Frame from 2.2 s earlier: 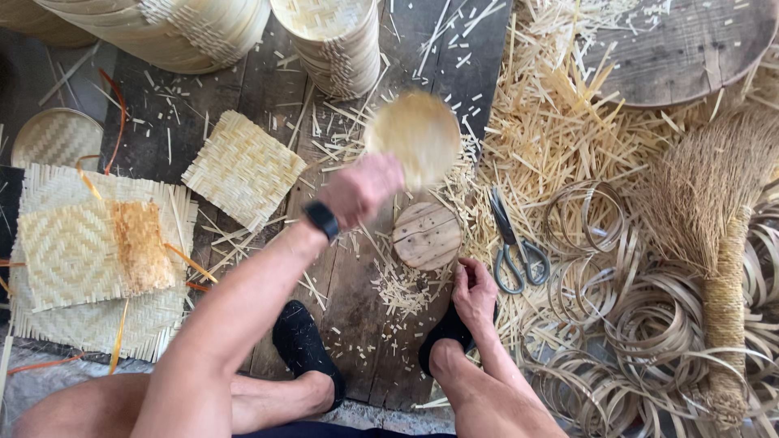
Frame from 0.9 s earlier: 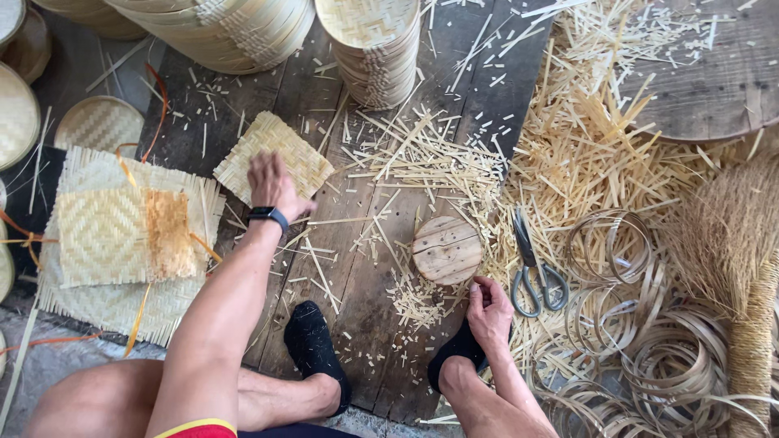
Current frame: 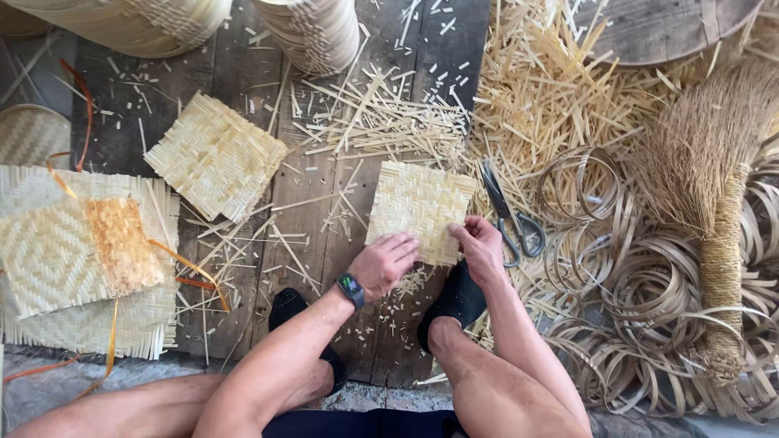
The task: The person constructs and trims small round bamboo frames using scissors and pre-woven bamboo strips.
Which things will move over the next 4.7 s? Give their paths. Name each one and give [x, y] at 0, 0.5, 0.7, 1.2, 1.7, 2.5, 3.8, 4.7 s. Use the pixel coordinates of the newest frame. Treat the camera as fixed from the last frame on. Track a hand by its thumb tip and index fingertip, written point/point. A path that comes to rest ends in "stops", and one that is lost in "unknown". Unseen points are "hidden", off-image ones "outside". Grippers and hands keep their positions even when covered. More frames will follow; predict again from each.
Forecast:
thin bamboo ring: hidden hidden hidden hidden hidden [600, 367] [505, 299] [398, 330]
left hand: [410, 269]/[419, 251] [386, 215]/[377, 211] [386, 215]/[376, 213] [411, 243]/[410, 242] [380, 222]/[370, 213] [374, 207]/[336, 184] [491, 247]/[509, 248] [348, 199]/[371, 254]
right hand: [452, 226]/[456, 222] [449, 222]/[463, 214] [424, 241]/[434, 216] [420, 249]/[422, 223] [415, 246]/[417, 217] [614, 391]/[647, 383] [524, 288]/[548, 266] [369, 272]/[366, 259]

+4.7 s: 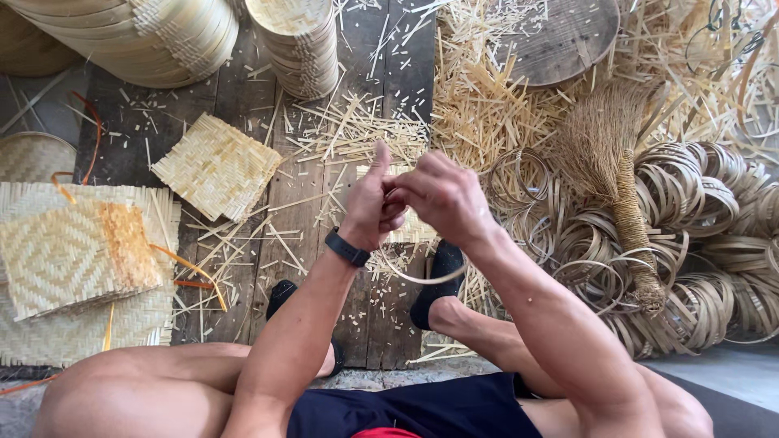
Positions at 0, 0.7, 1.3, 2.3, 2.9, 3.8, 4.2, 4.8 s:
thin bamboo ring: [421, 243] [392, 214] [401, 200] [390, 204] [393, 206] [395, 203] stops
left hand: [376, 149]/[394, 192] [374, 169]/[367, 187] [362, 172]/[368, 185] [362, 204]/[355, 200] [364, 203]/[358, 197] [399, 175]/[398, 168] [399, 169]/[394, 172] [399, 169]/[395, 170]
right hand: [399, 194]/[397, 182] [425, 172]/[443, 199] [442, 170]/[430, 188] [420, 197]/[425, 194] [419, 196]/[424, 193] [388, 225]/[387, 239] [389, 230]/[386, 241] [414, 210]/[410, 218]

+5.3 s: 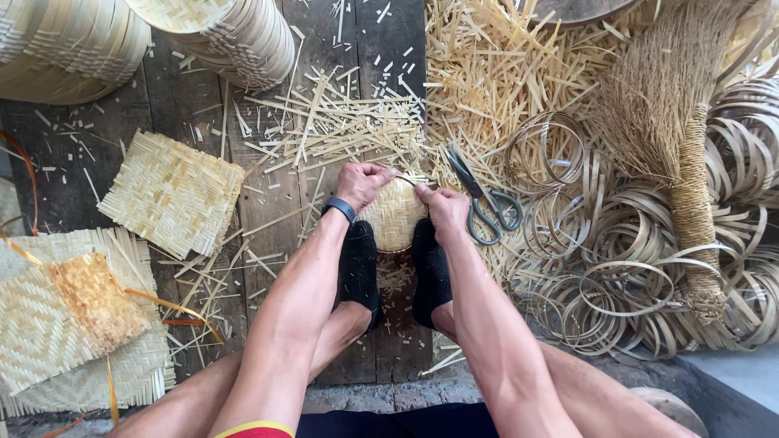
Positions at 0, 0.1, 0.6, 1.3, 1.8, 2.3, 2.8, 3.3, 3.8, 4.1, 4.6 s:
woven bamboo mat piece: [393, 212] [393, 212] [402, 222] [405, 199] [411, 208] [414, 188] [415, 196] [426, 200] [421, 204] stops
thin bamboo ring: [393, 213] [394, 213] [404, 224] [406, 203] [415, 214] [418, 193] [418, 200] [429, 203] [424, 207] stops
small round wooden mold: hidden hidden hidden hidden [411, 213] [415, 198] [417, 202] [430, 206] [424, 210] [421, 209] [418, 206]
dark metal scissors: [483, 200] [483, 200] [483, 200] [483, 200] [494, 193] [482, 206] [479, 236] [479, 210] [460, 202] [473, 204] [470, 200]
left hand: [392, 176]/[387, 177] [391, 175]/[386, 172] [379, 191]/[370, 190] [386, 191]/[378, 176] [422, 259]/[423, 235] [432, 222]/[416, 177] [437, 222]/[421, 178] [445, 228]/[439, 183] [436, 235]/[438, 190] [439, 228]/[418, 182] [439, 228]/[426, 186]
right hand: [418, 184]/[423, 202] [419, 185]/[428, 198] [389, 179]/[405, 179] [552, 165]/[559, 170] [509, 234]/[520, 221] [503, 238]/[517, 225] [487, 263]/[516, 246] [496, 225]/[519, 214] [485, 221]/[507, 203] [503, 219]/[520, 209] [490, 219]/[510, 206]

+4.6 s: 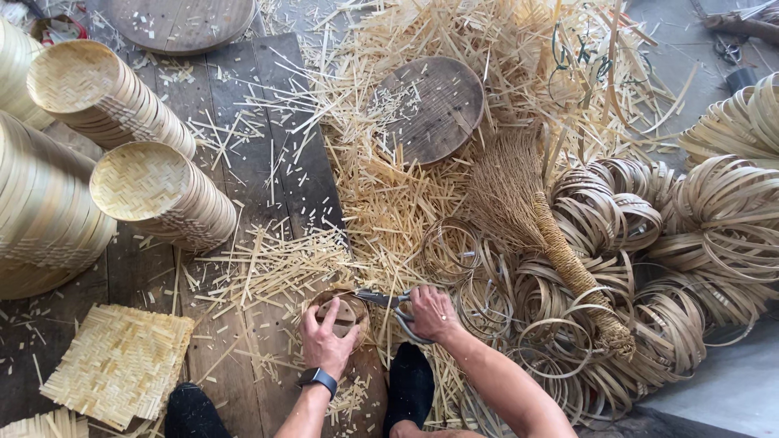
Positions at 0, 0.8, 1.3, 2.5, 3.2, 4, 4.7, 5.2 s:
woven bamboo mat piece: [337, 315] [332, 325] [323, 327] [324, 330] [323, 333] [327, 336] [326, 339] [338, 345]
thin bamboo ring: [337, 316] [332, 325] [323, 327] [324, 331] [323, 334] [327, 337] [326, 340] [337, 343]
small round wooden mold: [337, 318] [334, 325] [326, 329] [329, 333] [327, 335] [331, 339] [331, 342] [342, 347]
dark metal scissors: [397, 303] [389, 308] [392, 302] [380, 314] [385, 312] [376, 315] [386, 314] [400, 290]
left hand: [360, 333]/[339, 299] [351, 338]/[333, 304] [352, 340]/[318, 311] [349, 344]/[319, 316] [341, 348]/[327, 314] [341, 360]/[346, 328] [344, 362]/[334, 320] [329, 322]/[325, 314]
right hand: [405, 313]/[418, 297] [405, 310]/[416, 296] [405, 310]/[419, 302] [387, 325]/[404, 301] [399, 325]/[411, 303] [385, 326]/[402, 302] [396, 326]/[412, 322] [366, 326]/[369, 309]

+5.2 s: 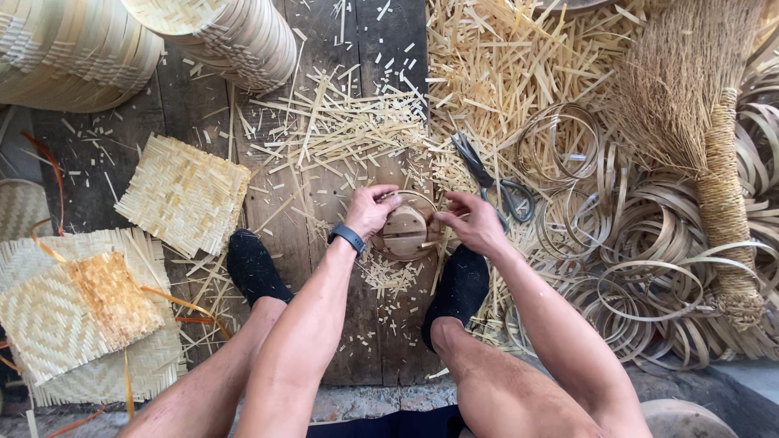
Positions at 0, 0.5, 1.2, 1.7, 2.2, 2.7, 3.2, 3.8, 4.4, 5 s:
woven bamboo mat piece: [404, 226] [411, 231] [401, 225] [404, 232] [399, 222] [395, 221] [402, 220] [345, 211] [356, 205] [399, 245]
thin bamboo ring: [404, 224] [411, 231] [401, 225] [404, 232] [399, 222] [395, 221] [402, 220] [345, 211] [356, 205] [399, 245]
small round wooden mold: [404, 230] [404, 230] [401, 224] [406, 235] [398, 221] [395, 221] [408, 225] [420, 221] [410, 241] [403, 236]
left hand: [400, 201]/[397, 190] [400, 199]/[397, 193] [373, 227]/[383, 230] [378, 231]/[381, 222] [377, 243]/[384, 234] [384, 244]/[388, 238] [402, 233]/[396, 209] [303, 182]/[316, 217] [304, 207]/[331, 201] [365, 215]/[379, 226]
right hand: [440, 217]/[446, 198] [436, 211]/[438, 205] [433, 223]/[438, 227] [432, 220]/[434, 220] [433, 232]/[434, 236] [425, 233]/[427, 238] [393, 236]/[425, 213] [429, 241]/[434, 201] [430, 250]/[438, 233] [420, 204]/[418, 196]

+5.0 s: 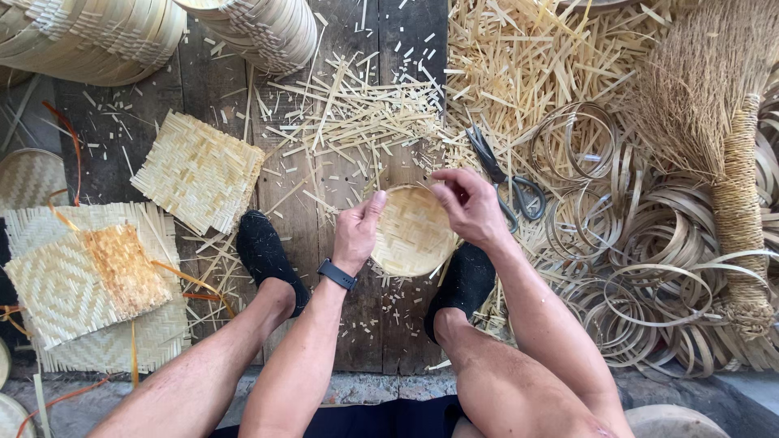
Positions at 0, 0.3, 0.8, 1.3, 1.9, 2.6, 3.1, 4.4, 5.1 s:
woven bamboo mat piece: [411, 230] [398, 212] [407, 210] [404, 200] outside outside outside hidden hidden
thin bamboo ring: [411, 230] [398, 212] [407, 210] [404, 200] outside outside outside hidden hidden
small round wooden mold: [411, 226] [406, 225] [396, 222] [396, 222] [396, 222] [396, 222] [396, 222] [396, 222] hidden
square woven bamboo mat: [198, 172] [198, 172] [198, 172] [198, 172] [198, 172] [192, 158] [188, 160] [368, 190] [408, 211]
left hand: [380, 198]/[392, 210] [358, 197]/[375, 203] [396, 243]/[364, 212] [388, 238]/[400, 226] outside [257, 180]/[200, 135] [179, 174]/[179, 170] [372, 239]/[374, 230] [375, 222]/[365, 219]
right hand: [436, 190]/[434, 181] [481, 179]/[484, 173] [459, 234]/[460, 228] [484, 195]/[485, 189] [456, 238]/[461, 226] [455, 238]/[457, 228] [454, 237]/[456, 229] [459, 218]/[457, 214] [439, 220]/[446, 215]

